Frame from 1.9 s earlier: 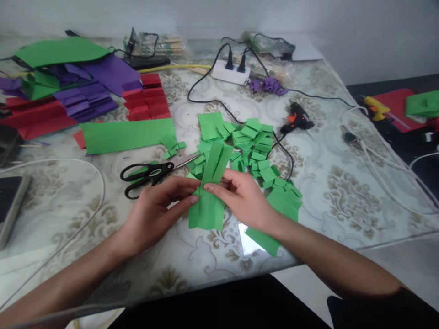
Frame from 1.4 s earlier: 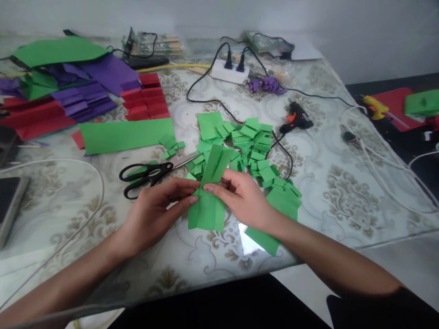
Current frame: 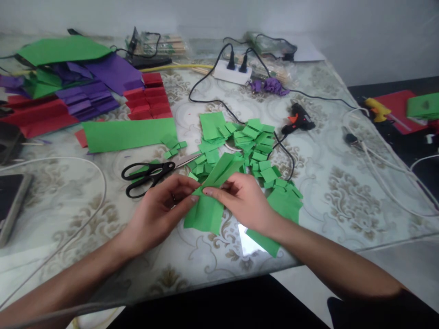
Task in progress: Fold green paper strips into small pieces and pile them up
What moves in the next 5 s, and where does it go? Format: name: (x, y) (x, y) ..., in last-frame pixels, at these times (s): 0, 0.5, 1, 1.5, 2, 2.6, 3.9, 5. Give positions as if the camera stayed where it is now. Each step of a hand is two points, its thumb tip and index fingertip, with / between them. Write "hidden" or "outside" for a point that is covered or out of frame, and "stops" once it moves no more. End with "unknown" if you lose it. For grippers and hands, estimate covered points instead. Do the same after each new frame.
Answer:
creased green paper strip: (209, 192) (206, 194) (202, 186) (202, 188) (201, 190) (202, 190) (208, 188) (210, 189)
left hand: (199, 196)/(199, 189) (199, 194)/(200, 197) (196, 187)/(193, 196) (198, 189)/(196, 198) (198, 192)/(195, 191) (198, 192)/(194, 192) (198, 196)/(199, 186) (199, 197)/(203, 187)

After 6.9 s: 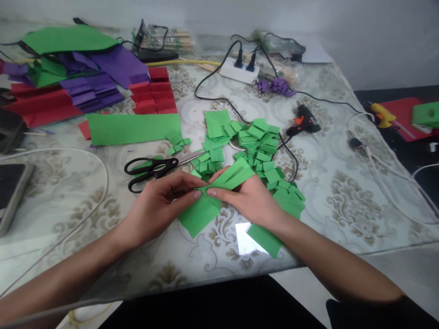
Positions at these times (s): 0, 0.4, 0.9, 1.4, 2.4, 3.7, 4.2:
creased green paper strip: (211, 192) (211, 187) (211, 192) (209, 191) (210, 190) (203, 187) (199, 188)
left hand: (202, 193)/(205, 186) (200, 190)/(201, 189) (204, 194)/(196, 192) (199, 191)/(187, 191) (199, 188)/(196, 187) (198, 187)/(193, 196) (201, 188)/(195, 196)
right hand: (207, 190)/(209, 185) (208, 183)/(216, 182) (209, 194)/(224, 196) (210, 192)/(215, 188) (205, 188)/(210, 188) (202, 191)/(214, 180) (200, 197)/(210, 181)

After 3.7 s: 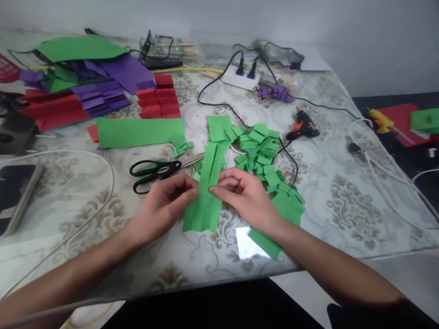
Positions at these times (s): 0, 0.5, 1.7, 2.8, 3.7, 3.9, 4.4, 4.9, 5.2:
left hand: (201, 189)/(196, 198) (204, 190)/(198, 198) (200, 183)/(194, 193) (202, 189)/(201, 197) (203, 194)/(201, 181) (203, 195)/(205, 185) (201, 199)/(204, 190) (202, 198)/(202, 193) (202, 201)/(205, 195)
right hand: (204, 192)/(216, 183) (202, 198)/(212, 183) (205, 187)/(212, 191) (205, 188)/(233, 198) (215, 187)/(212, 180) (212, 195)/(209, 181) (214, 189)/(207, 188) (216, 194)/(205, 195) (217, 196)/(204, 198)

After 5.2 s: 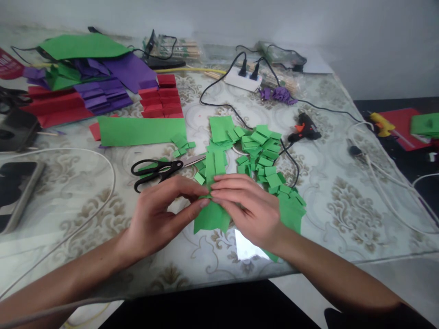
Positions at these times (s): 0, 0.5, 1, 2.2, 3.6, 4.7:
creased green paper strip: (212, 196) (215, 189) (206, 193) (206, 187) (204, 183) (204, 184)
left hand: (204, 201)/(207, 195) (207, 198)/(203, 186) (199, 193)/(198, 181) (200, 192)/(201, 184) (198, 187)/(197, 177) (199, 188)/(197, 178)
right hand: (219, 196)/(207, 198) (218, 198)/(207, 201) (226, 185)/(217, 164) (218, 184)/(219, 186) (229, 174)/(237, 168) (232, 173)/(241, 171)

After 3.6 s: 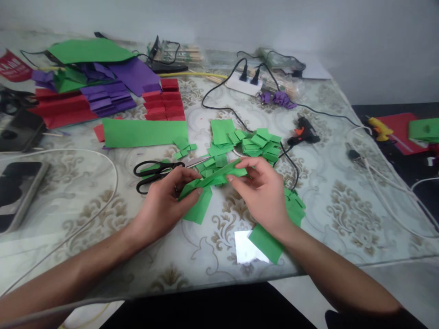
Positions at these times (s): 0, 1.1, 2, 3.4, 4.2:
left hand: (199, 189)/(199, 179) (200, 190)/(199, 180) (199, 190)/(197, 182) (203, 195)/(195, 187) (196, 192)/(199, 179)
right hand: (230, 176)/(238, 170) (233, 175)/(242, 173) (212, 192)/(208, 189) (215, 197)/(204, 194) (216, 198)/(205, 196)

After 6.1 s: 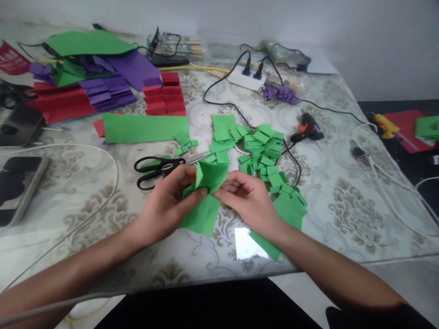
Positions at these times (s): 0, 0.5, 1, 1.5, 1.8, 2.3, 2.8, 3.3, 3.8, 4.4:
creased green paper strip: (206, 194) (204, 191) (205, 194) (208, 187) (207, 187) (208, 187) (210, 188) (210, 190) (216, 187) (221, 194)
left hand: (206, 189)/(206, 180) (213, 189)/(212, 180) (213, 189)/(209, 181) (206, 189)/(208, 184) (203, 189)/(204, 189) (202, 189)/(205, 189) (202, 192)/(208, 192) (197, 194)/(208, 192) (197, 196)/(213, 191) (200, 199)/(208, 196)
right hand: (208, 194)/(215, 187) (207, 196)/(213, 188) (207, 196)/(214, 187) (208, 192)/(215, 184) (208, 193)/(215, 186) (209, 192)/(214, 186) (211, 192)/(218, 188) (213, 193)/(219, 181) (215, 188)/(221, 183) (225, 182)/(221, 176)

